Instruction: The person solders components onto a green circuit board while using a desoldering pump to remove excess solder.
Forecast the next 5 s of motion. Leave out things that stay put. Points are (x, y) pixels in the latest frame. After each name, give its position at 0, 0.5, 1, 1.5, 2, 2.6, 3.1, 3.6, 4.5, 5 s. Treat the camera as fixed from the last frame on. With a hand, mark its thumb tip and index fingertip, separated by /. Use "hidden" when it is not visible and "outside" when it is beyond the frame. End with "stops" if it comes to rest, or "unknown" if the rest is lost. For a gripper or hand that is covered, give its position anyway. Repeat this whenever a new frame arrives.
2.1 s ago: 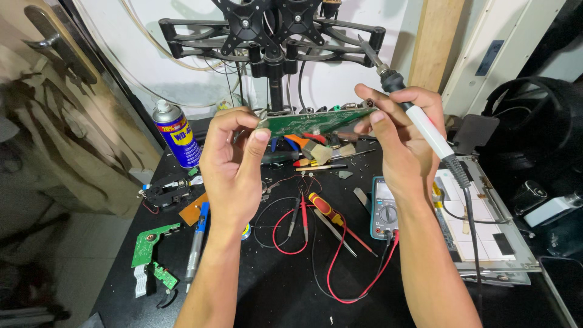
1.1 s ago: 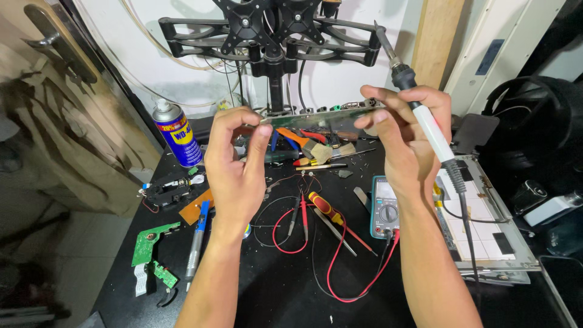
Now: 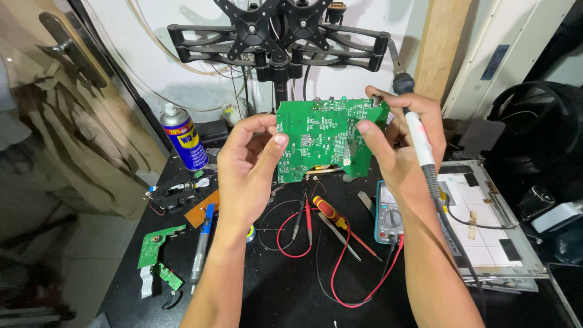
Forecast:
large green circuit board: (328, 138) (333, 138) (329, 139) (327, 111) (335, 120) (322, 139) (321, 137) (320, 137) (313, 131) (317, 130)
white-handled soldering iron: (414, 123) (411, 122) (412, 122) (421, 119) (421, 118) (413, 124) (414, 123) (411, 125) (387, 122) (393, 123)
left hand: (284, 139)/(278, 122) (292, 143)/(287, 126) (287, 141)/(281, 124) (300, 152)/(301, 151) (290, 142)/(287, 137) (278, 133)/(265, 109) (312, 148)/(266, 108) (309, 147)/(263, 109) (300, 142)/(254, 106) (300, 143)/(260, 107)
right hand: (363, 125)/(393, 108) (359, 123)/(395, 100) (366, 121)/(393, 101) (377, 125)/(407, 103) (372, 123)/(407, 104) (366, 120)/(396, 111) (369, 118)/(399, 109) (367, 123)/(397, 107) (333, 152)/(371, 111) (340, 135)/(375, 107)

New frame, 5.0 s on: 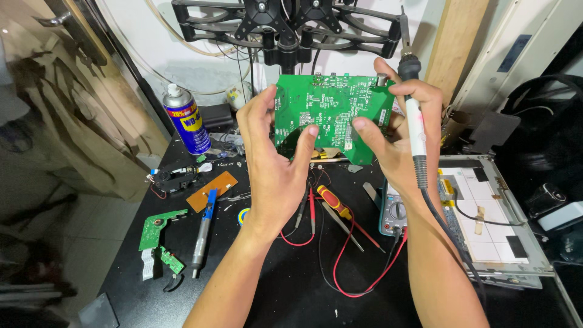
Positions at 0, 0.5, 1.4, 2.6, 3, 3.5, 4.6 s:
large green circuit board: (332, 115) (328, 112) (325, 111) (400, 137) (395, 136) (322, 101) (317, 105)
white-handled soldering iron: (414, 109) (404, 107) (408, 108) (452, 116) (448, 121) (429, 108) (424, 109)
left hand: (312, 128)/(273, 86) (310, 128)/(267, 83) (300, 129)/(264, 86) (369, 188)/(375, 180) (371, 189)/(376, 180) (296, 117)/(284, 105) (296, 116)/(284, 105)
right hand: (355, 121)/(395, 92) (346, 134)/(385, 99) (380, 125)/(394, 95) (440, 94)/(435, 89) (439, 93)/(431, 88) (377, 105)/(413, 91) (380, 103)/(404, 91)

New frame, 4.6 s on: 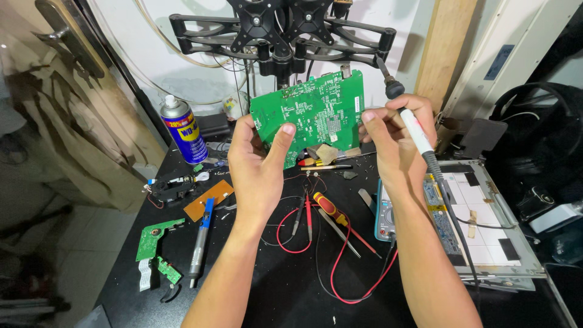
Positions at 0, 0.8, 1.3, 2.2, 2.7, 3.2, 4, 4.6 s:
large green circuit board: (310, 117) (291, 183) (296, 219) (303, 206) (338, 199) stops
white-handled soldering iron: (410, 119) (374, 168) (347, 211) (351, 206) (382, 199) (395, 202) stops
left hand: (289, 128)/(277, 117) (271, 182)/(265, 163) (278, 209)/(277, 194) (274, 202)/(277, 184) (308, 233)/(316, 222) (317, 238)/(326, 236) (307, 232)/(320, 228) (307, 234)/(322, 230)
right hand: (369, 115)/(391, 104) (346, 173)/(357, 159) (322, 216)/(331, 200) (323, 209)/(338, 191) (356, 201)/(373, 187) (372, 190)/(390, 189) (358, 197)/(390, 193) (358, 196)/(390, 192)

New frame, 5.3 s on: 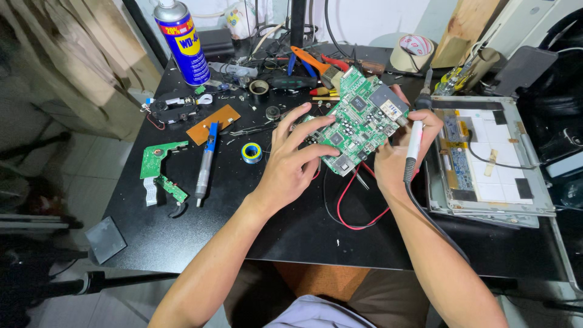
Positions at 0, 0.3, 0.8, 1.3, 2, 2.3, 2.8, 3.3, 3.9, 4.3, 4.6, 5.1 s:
large green circuit board: (359, 120) (353, 121) (324, 125) (308, 122) (287, 167) (288, 173) (293, 172) stops
white-handled soldering iron: (417, 129) (413, 127) (395, 129) (381, 139) (380, 137) (372, 137) (375, 134) (375, 144) (363, 149) (359, 153) stops
blue and yellow solder spool: (251, 153) (251, 153) (251, 153) hidden hidden hidden (249, 149) (239, 132) (248, 142) (256, 151) stops
left hand: (316, 158)/(335, 154) (313, 140)/(323, 130) (281, 137)/(299, 132) (263, 113)/(250, 96) (284, 136)/(280, 126) (289, 143)/(283, 135) (254, 149)/(256, 134) (247, 144)/(248, 120) (263, 142)/(262, 139) (269, 157)/(269, 151) (271, 159)/(271, 154) (272, 159)/(274, 154)
right hand: (374, 124)/(411, 116) (369, 122)/(403, 116) (362, 130)/(385, 120) (343, 144)/(369, 128) (367, 134)/(363, 114) (354, 130)/(355, 117) (353, 129)/(357, 123) (357, 135)/(356, 137) (341, 146)/(343, 148) (341, 150)/(340, 150) stops

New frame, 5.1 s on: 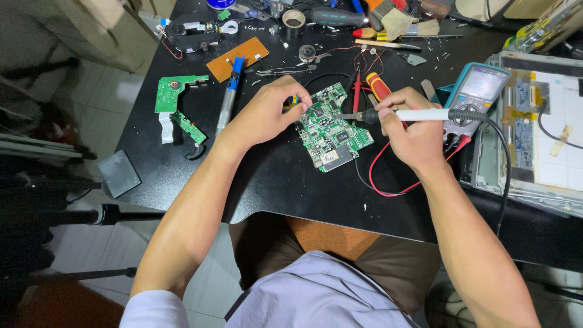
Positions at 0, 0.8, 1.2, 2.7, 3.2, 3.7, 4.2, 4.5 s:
blue and yellow solder spool: (291, 101) (294, 102) (294, 103) (277, 96) (274, 99) stops
blue and silver desoldering pump: (230, 94) (230, 94) (230, 94) (230, 94) (230, 94) (237, 88) (261, 42) (268, 55)
left hand: (305, 110)/(308, 104) (306, 111)/(309, 104) (306, 110)/(308, 104) (281, 106)/(293, 92) (280, 110)/(281, 91) (244, 95)/(227, 73) (252, 43)/(250, 27) (252, 47)/(248, 41)

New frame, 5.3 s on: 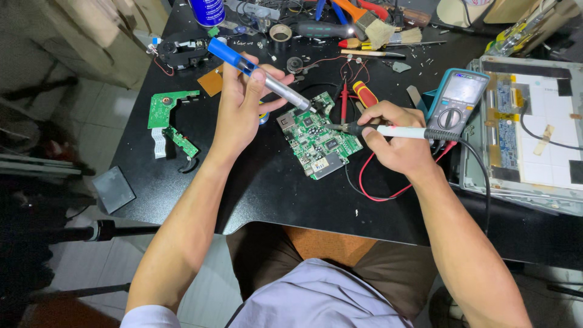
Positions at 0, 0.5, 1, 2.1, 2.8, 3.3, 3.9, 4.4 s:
blue and silver desoldering pump: (262, 77) (267, 81) (268, 85) (267, 102) (267, 104) (266, 115) (271, 119) (228, 62)
left hand: (257, 71)/(256, 62) (266, 76)/(265, 67) (267, 77)/(267, 73) (263, 97)/(260, 92) (264, 101)/(260, 94) (266, 110)/(258, 106) (271, 114)/(263, 109) (208, 49)/(221, 36)
right hand: (367, 129)/(367, 121) (368, 129)/(367, 120) (367, 129)/(367, 121) (371, 122)/(370, 118) stops

